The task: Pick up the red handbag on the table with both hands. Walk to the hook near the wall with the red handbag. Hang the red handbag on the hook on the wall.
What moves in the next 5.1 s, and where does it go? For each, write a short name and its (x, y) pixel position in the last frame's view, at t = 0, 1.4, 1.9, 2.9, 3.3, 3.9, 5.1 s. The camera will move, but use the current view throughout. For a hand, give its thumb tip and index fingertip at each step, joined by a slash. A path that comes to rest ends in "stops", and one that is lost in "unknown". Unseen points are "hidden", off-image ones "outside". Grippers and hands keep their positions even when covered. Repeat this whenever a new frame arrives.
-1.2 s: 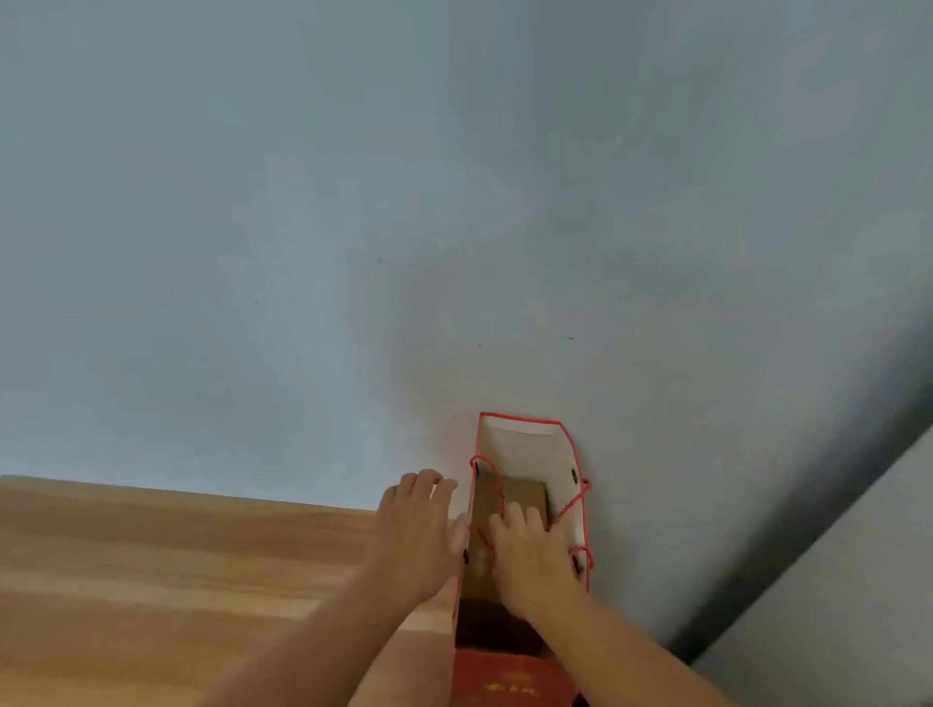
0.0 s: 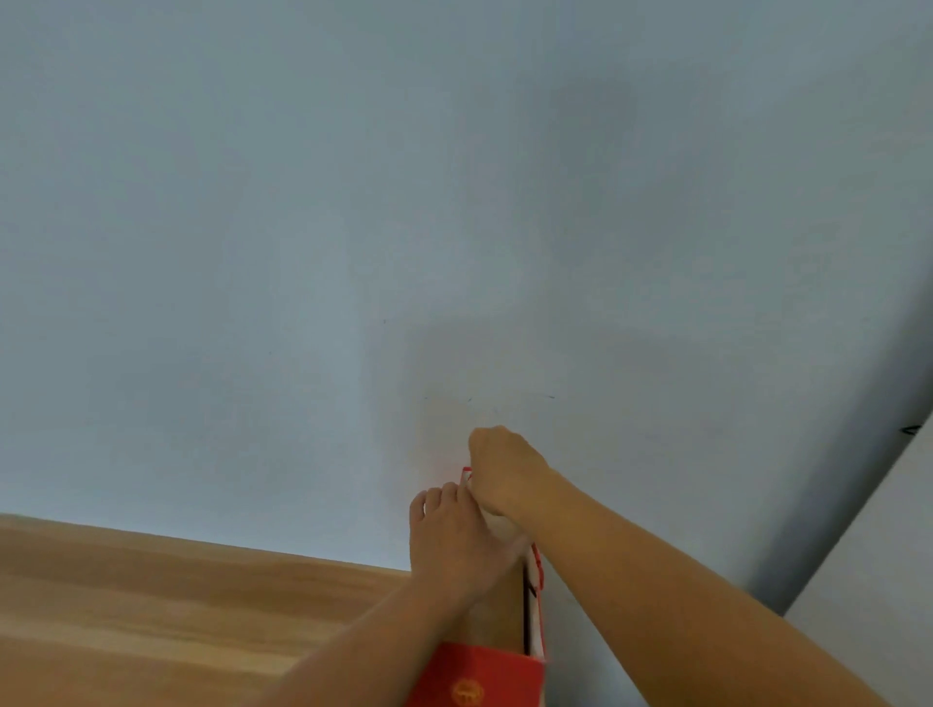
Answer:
red paper gift bag: (493, 627) outside hidden hidden outside outside outside
left hand: (521, 517)/(483, 501) outside unknown
right hand: (484, 472)/(480, 463) outside unknown

